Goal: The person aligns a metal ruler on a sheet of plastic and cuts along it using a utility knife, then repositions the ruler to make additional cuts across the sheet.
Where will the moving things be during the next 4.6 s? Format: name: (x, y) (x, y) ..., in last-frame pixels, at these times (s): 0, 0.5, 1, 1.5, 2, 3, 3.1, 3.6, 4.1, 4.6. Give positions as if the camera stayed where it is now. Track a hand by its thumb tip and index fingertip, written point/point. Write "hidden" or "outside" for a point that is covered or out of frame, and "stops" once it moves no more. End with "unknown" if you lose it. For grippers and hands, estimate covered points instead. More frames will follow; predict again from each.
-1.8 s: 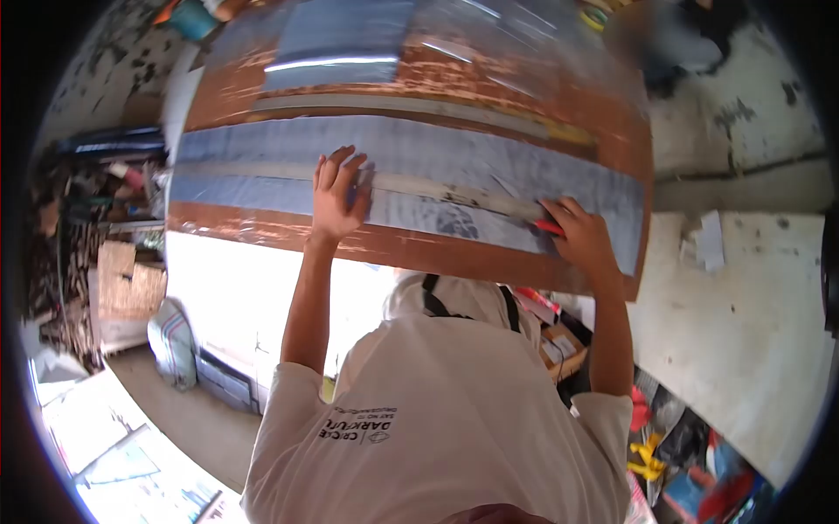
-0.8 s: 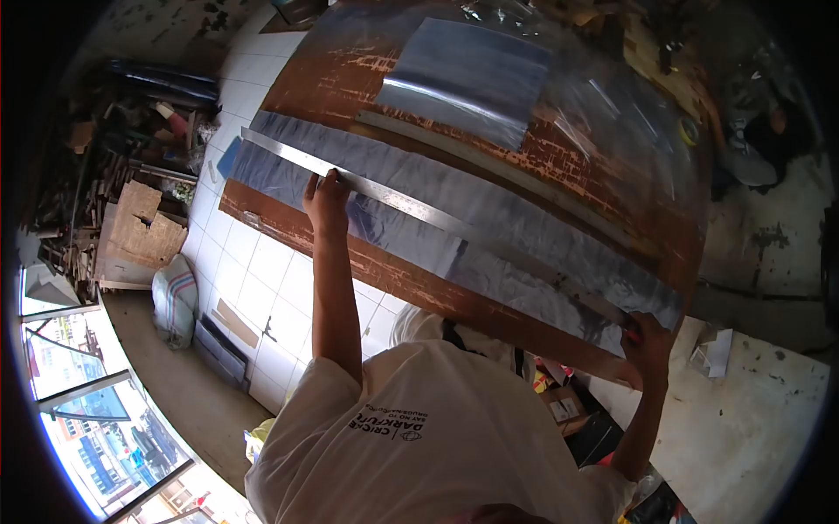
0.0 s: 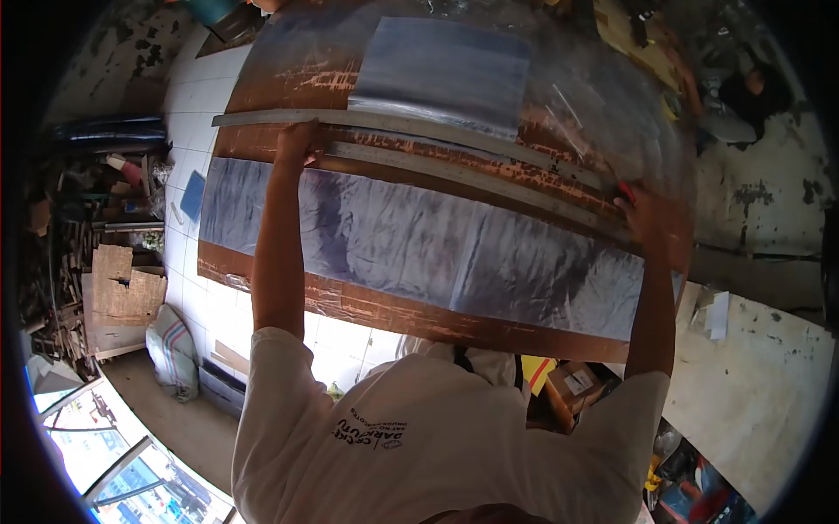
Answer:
long steel ruler: (433, 131) (484, 138) stops
shorter steel ruler: (488, 182) (497, 187) (495, 186) (607, 337) (668, 380) (533, 393) (535, 391) (534, 388) (522, 394) (532, 387)
red utility knife: (625, 191) (647, 277) (628, 376) (613, 398) (656, 413) (569, 433) (564, 435) (557, 430) stops
left hand: (318, 124)/(319, 123) (416, 173)/(431, 152) (415, 172)/(434, 160) (509, 354)/(519, 342) (592, 411)/(593, 404) (589, 320)/(604, 301) (585, 324)/(598, 304) (584, 330)/(589, 307) unknown
right hand: (620, 201)/(629, 187) (624, 265)/(639, 254) (621, 355)/(616, 355) (619, 377)/(621, 363) (662, 398)/(665, 391) (551, 423)/(558, 419) (545, 425)/(551, 419) (539, 419)/(545, 416) stops

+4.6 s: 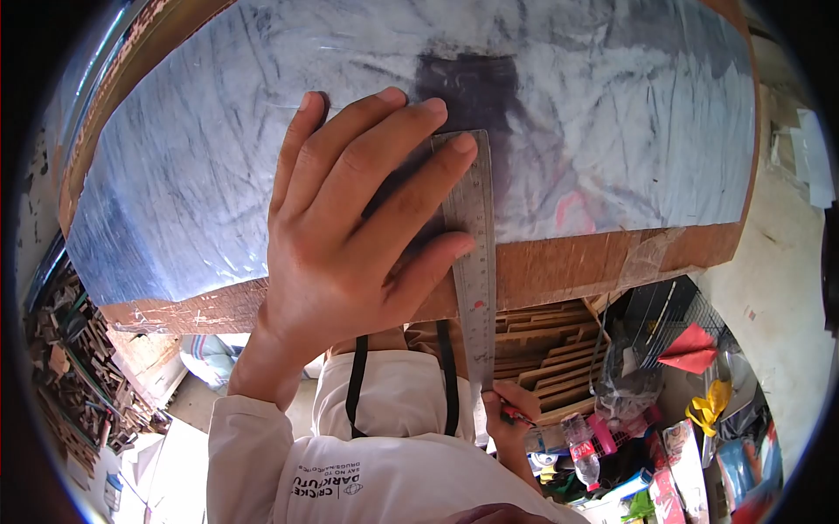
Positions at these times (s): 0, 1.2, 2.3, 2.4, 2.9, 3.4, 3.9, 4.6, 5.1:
left hand: (449, 238)/(455, 148) (471, 231)/(440, 111) (465, 229)/(446, 110) (465, 229)/(446, 110) (456, 227)/(436, 112) (464, 226)/(442, 112) stops

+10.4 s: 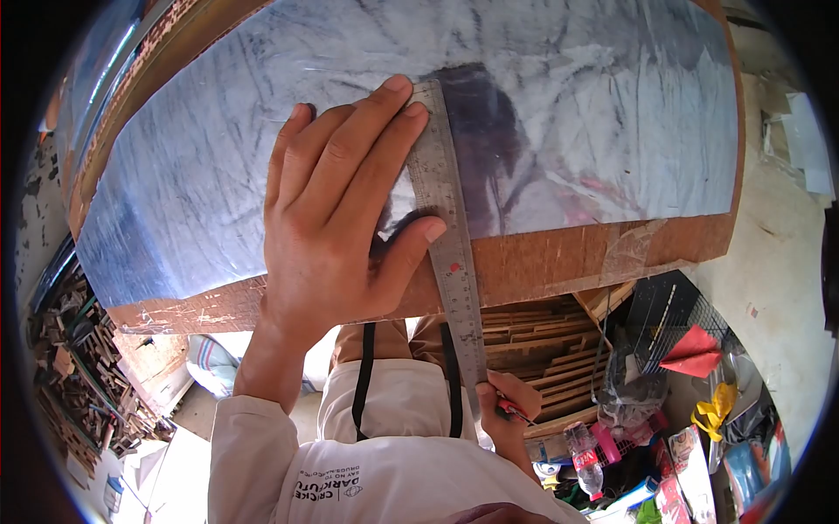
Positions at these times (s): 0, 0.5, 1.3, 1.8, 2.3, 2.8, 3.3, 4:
shorter steel ruler: (463, 312) (464, 310) (465, 312) (466, 311) (466, 325) (468, 352) (468, 346) (455, 382)
red utility knife: (510, 409) (509, 407) (512, 406) (512, 404) (514, 397) (515, 394) (516, 388) (483, 188)
left hand: (434, 215)/(407, 114) (434, 218)/(408, 116) (431, 223)/(413, 117) (427, 218)/(417, 117) (432, 234)/(420, 130) (436, 272)/(417, 143) (437, 270)/(416, 137) (434, 274)/(408, 126)
right hand: (477, 384)/(485, 375) (475, 382)/(484, 374) (476, 381)/(487, 374) (477, 380)/(487, 373) (480, 379)/(487, 368) (481, 383)/(484, 369) (482, 378)/(485, 365) (484, 267)/(516, 163)

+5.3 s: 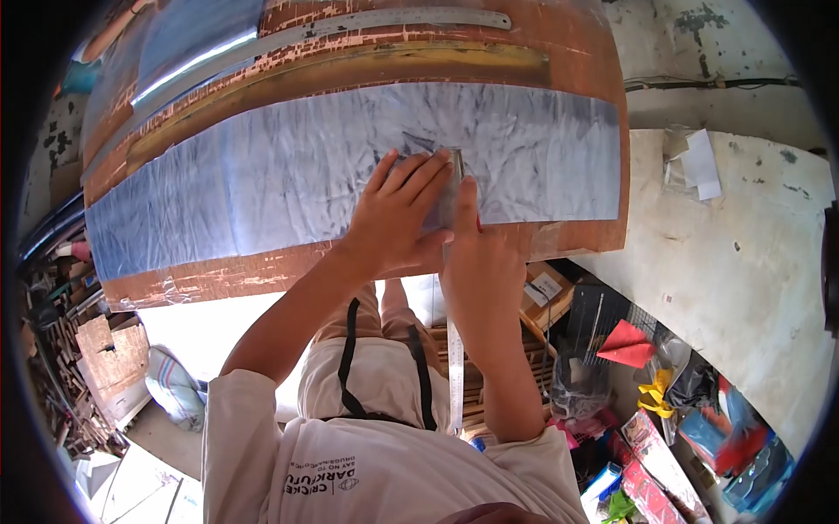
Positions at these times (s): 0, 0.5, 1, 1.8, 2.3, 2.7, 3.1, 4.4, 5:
shorter steel ruler: (452, 296) (450, 292) (452, 294) (455, 307) (454, 305) (453, 298) hidden (432, 361) (297, 423)
red utility knife: (467, 191) (466, 229) (468, 264) (471, 202) (466, 198) (467, 236) (470, 272) (486, 372) (322, 398)
right hand: (457, 242)/(475, 186) (465, 284)/(476, 227) (470, 326)/(476, 267) (471, 244)/(480, 195) (465, 242)/(478, 186) (468, 287)/(478, 229) (469, 321)/(477, 265) (466, 387)/(483, 375) (321, 418)/(325, 400)

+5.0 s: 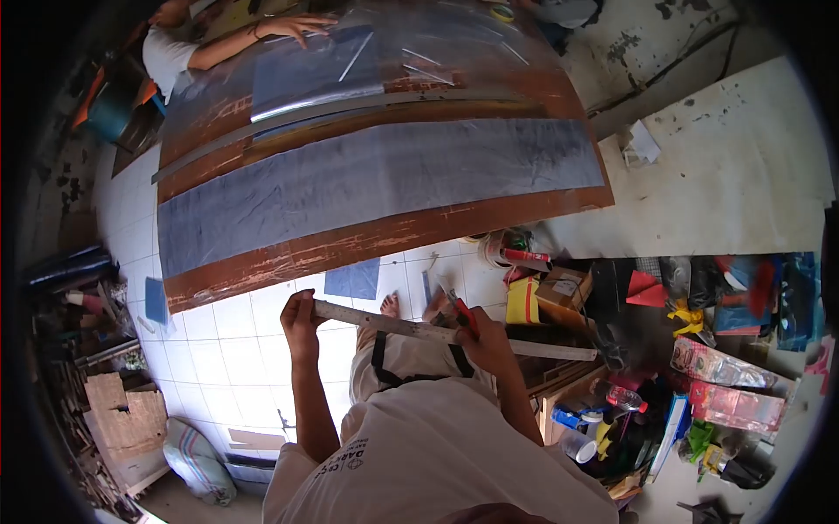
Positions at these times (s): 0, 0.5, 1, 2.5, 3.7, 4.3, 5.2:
shorter steel ruler: (446, 335) (406, 327) (387, 233) (345, 117) (365, 109) stops
red utility knife: (463, 310) (417, 297) (403, 205) (352, 109) (337, 163) (340, 169) (371, 150)
left hand: (306, 295)/(313, 292) (268, 332)/(286, 334) (250, 264)/(268, 262) (278, 234)/(280, 234) (588, 218)/(595, 205) (646, 367)/(648, 359) (355, 211)/(377, 197)
right hand: (461, 334)/(465, 312) (420, 317)/(423, 300) (407, 223)/(410, 209) (364, 112)/(355, 102) (348, 170)/(349, 152) (349, 175)/(352, 158) (372, 162)/(378, 150)

